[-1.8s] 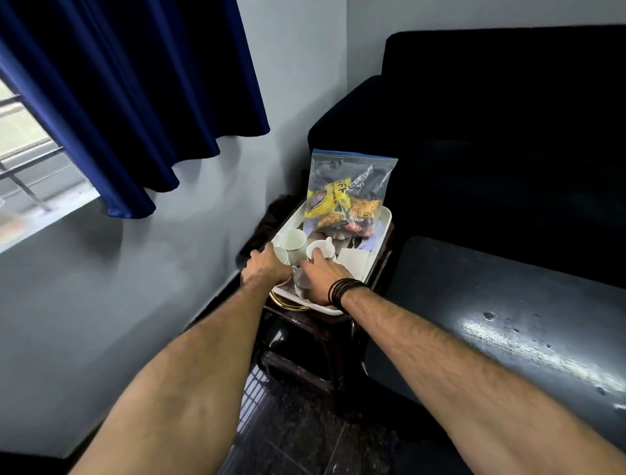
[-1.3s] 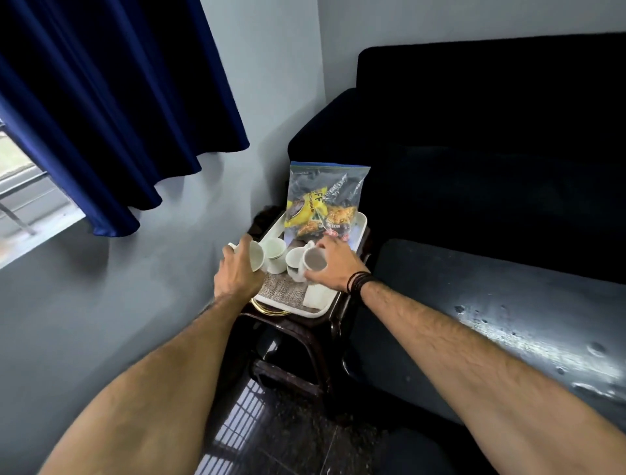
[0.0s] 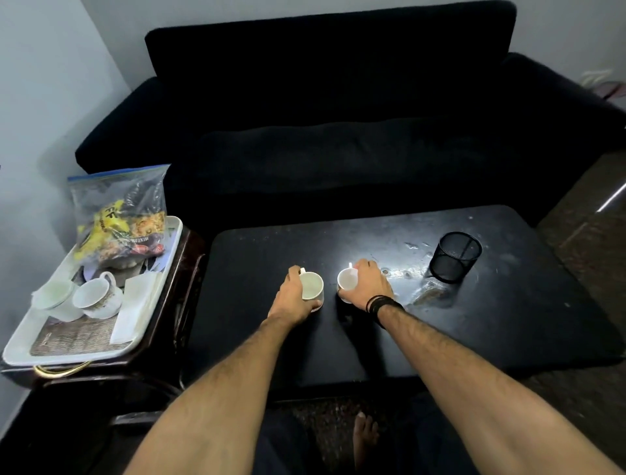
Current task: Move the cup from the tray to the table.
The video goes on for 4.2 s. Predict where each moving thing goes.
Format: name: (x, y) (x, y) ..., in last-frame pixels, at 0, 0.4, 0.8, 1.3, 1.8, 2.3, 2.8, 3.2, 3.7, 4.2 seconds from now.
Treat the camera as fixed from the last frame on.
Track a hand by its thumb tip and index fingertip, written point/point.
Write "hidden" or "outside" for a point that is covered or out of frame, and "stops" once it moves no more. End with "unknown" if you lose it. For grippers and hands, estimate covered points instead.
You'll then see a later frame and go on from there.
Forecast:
white mug: (58, 300) (58, 300) (58, 300) (58, 300) (56, 296) (65, 291) (145, 228) (276, 224) (318, 250) (318, 254)
patterned white teacup: (98, 298) (98, 298) (98, 298) (98, 298) (96, 295) (99, 297) (204, 207) (338, 207) (346, 246) (345, 250)
left hand: (321, 303)/(302, 272) (325, 298)/(307, 270) (328, 301)/(295, 257) (153, 277)/(124, 265) (59, 311)/(27, 299) (76, 299)/(49, 285) (153, 245)/(132, 215) (282, 234)/(274, 209) (320, 261)/(318, 237) (320, 266)/(318, 237)
right hand: (338, 291)/(356, 272) (342, 289)/(362, 271) (342, 266)/(366, 248) (200, 249)/(223, 236) (77, 316)/(90, 276) (83, 316)/(84, 282) (191, 222)/(194, 190) (330, 216)/(333, 191) (341, 251)/(340, 230) (340, 254)/(338, 236)

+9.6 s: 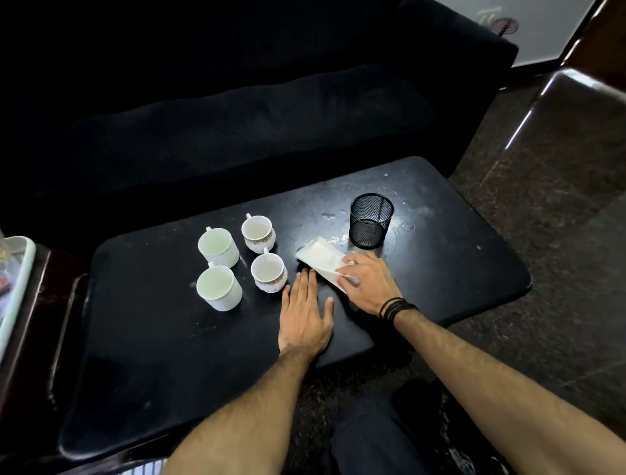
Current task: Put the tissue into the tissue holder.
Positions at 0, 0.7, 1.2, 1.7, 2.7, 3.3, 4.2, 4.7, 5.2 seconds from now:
folded white tissue: (328, 261) (355, 266) (355, 269) (381, 177) (375, 200) stops
folded white tissue: hidden (338, 259) (338, 259) (338, 259) (338, 259) (338, 259) (328, 254) (380, 178) (377, 190)
right hand: (339, 278)/(337, 273) (375, 267)/(371, 266) (374, 258)/(376, 236) (406, 159)/(400, 156) (389, 192)/(379, 178) (376, 183)/(383, 162) (343, 263)/(345, 256) (406, 166)/(403, 163) (392, 179)/(385, 166)

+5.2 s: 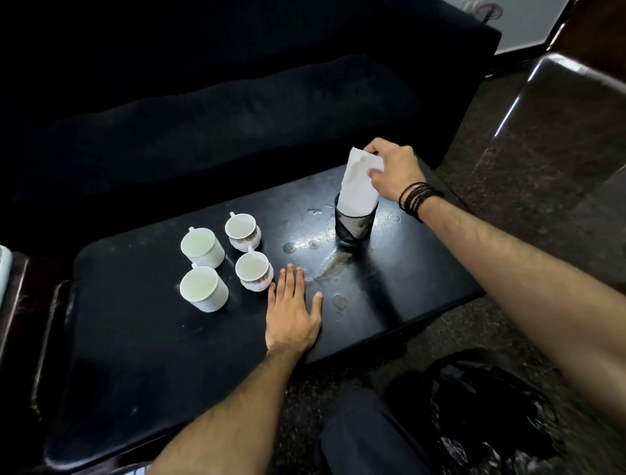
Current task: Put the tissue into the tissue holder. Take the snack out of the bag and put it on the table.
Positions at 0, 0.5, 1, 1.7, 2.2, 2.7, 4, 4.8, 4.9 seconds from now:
folded white tissue: (359, 183) (356, 196) stops
clear zip bag with blue seal: hidden hidden hidden outside outside outside outside (74, 283) (72, 294)
yellow and green snack packets: hidden hidden hidden outside outside outside outside (68, 284) (70, 285)
red and orange snack packet: hidden hidden hidden outside outside outside outside (73, 348) (66, 366)
left hand: (317, 293)/(296, 267) (317, 293)/(296, 267) (317, 293)/(296, 267) (321, 309)/(302, 277) (112, 324)/(67, 291) outside outside outside outside
right hand: (374, 172)/(367, 159) (364, 185)/(363, 151) (353, 196)/(360, 160) (289, 230)/(293, 188) (134, 278)/(133, 235) outside outside (49, 324)/(60, 324) (51, 344)/(60, 341)

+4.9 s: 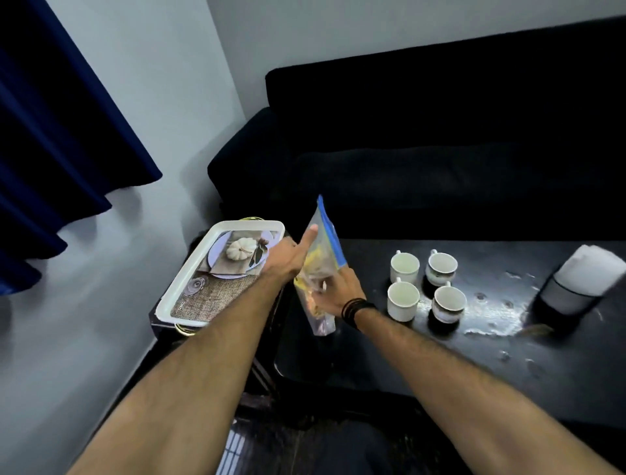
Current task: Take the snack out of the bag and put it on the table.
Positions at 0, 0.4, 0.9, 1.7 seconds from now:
clear zip bag with blue seal: (319, 266) (310, 276) (319, 283) (320, 288)
left hand: (317, 224)/(304, 255) (306, 253)/(301, 264) (320, 258)/(325, 276) (285, 265)/(281, 281)
right hand: (318, 291)/(321, 292) (310, 310)/(317, 308) (321, 251)/(327, 261) (356, 268)/(363, 263)

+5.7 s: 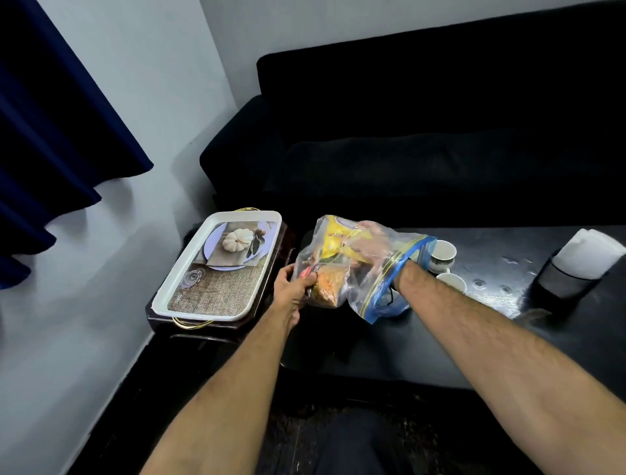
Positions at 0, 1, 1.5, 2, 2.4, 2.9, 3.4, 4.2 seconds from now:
clear zip bag with blue seal: (360, 266) (300, 266) (276, 260) (259, 234) (301, 256) (267, 242) (253, 240) (297, 236)
yellow and green snack packets: (342, 240) (370, 273) (350, 277) (347, 292) stops
red and orange snack packet: (327, 284) (276, 270) (252, 254) (232, 236) (281, 254) (330, 249) (317, 308) (319, 312)
left hand: (317, 279)/(302, 267) (247, 261)/(254, 265) (223, 248)/(230, 254) (207, 233)/(212, 237) (254, 236)/(255, 244) (213, 239)/(221, 236) (197, 252)/(211, 259) (292, 260)/(285, 252)
right hand: (354, 236)/(348, 246) (357, 277)/(369, 260) (349, 286)/(350, 260) (349, 255)/(346, 247) (304, 253)/(296, 242) (341, 248)/(342, 245) (335, 296)/(338, 295) (323, 236)/(336, 224)

